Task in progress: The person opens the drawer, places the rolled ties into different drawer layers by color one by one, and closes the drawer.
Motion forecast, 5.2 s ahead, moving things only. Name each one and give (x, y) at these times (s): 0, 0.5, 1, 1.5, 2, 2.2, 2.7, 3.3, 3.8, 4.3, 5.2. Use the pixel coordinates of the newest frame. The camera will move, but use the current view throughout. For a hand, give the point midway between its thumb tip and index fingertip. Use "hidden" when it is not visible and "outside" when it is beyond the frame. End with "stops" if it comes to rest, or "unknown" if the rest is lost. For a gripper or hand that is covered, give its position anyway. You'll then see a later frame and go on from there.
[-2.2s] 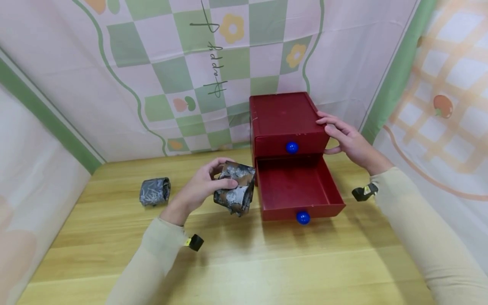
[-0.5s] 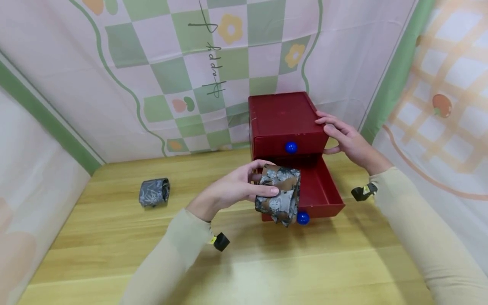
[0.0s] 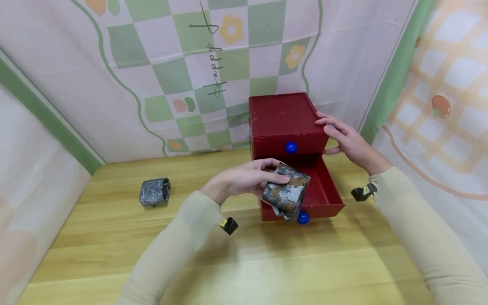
rolled brown and grey floral tie: (286, 191) (295, 186) (293, 183) (295, 183) (295, 184) (296, 184) (293, 186) stops
left hand: (296, 173) (303, 171) (302, 169) (302, 168) (302, 168) (302, 169) (305, 175) (308, 185) stops

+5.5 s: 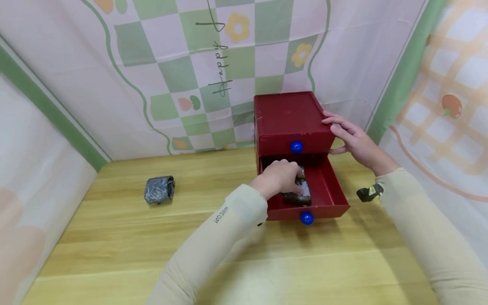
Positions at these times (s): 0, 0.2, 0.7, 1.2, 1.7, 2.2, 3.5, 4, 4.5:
left hand: (314, 184) (313, 182) (315, 177) (331, 202) (334, 227) (332, 234) (329, 237) (331, 228) (331, 226)

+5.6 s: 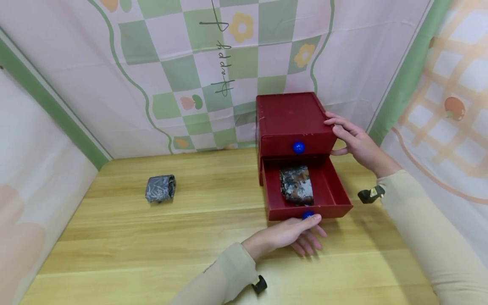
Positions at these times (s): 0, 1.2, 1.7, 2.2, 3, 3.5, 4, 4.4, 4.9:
rolled brown and grey floral tie: (297, 185) (295, 181) (295, 178) (294, 176) (290, 167) (290, 165) (289, 163) stops
red drawer with blue knob: (316, 194) (313, 190) (313, 189) (312, 187) (300, 179) (299, 177) (298, 175) (297, 172) (296, 171)
left hand: (333, 227) (331, 222) (332, 218) (331, 215) (322, 197) (321, 193) (321, 188) (320, 184) (319, 181)

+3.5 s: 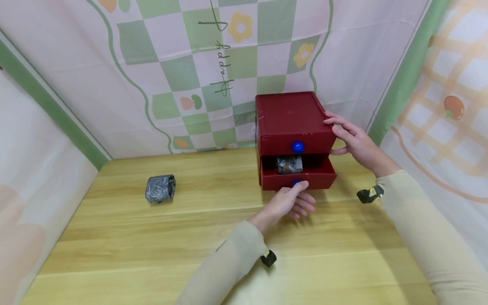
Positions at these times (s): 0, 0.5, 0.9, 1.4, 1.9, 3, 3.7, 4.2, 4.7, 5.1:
red drawer with blue knob: (298, 177) (297, 174) (296, 172) (295, 171) (294, 168) stops
left hand: (321, 192) (320, 188) (319, 184) (319, 181) (317, 176) (315, 171) (315, 171) (314, 172) (312, 179) (308, 182)

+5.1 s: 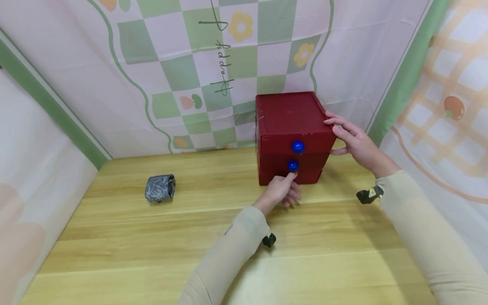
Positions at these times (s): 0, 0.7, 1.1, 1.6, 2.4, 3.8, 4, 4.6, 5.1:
left hand: (308, 182) (302, 183) (303, 182) (303, 183) (305, 185) (307, 196) (308, 197) (308, 201) (309, 204)

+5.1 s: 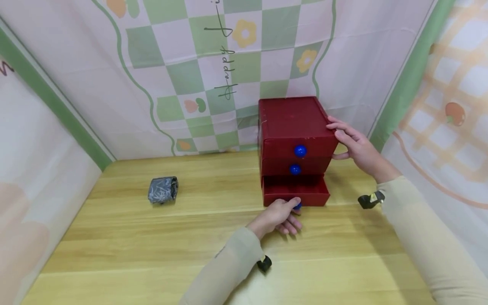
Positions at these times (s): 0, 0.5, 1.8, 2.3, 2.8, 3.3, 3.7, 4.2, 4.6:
red drawer with blue knob: (295, 191) (297, 194) (300, 201) stops
left hand: (311, 207) (314, 213) (317, 231) (318, 234) (318, 234) (318, 235) (318, 237) (322, 236) (321, 234)

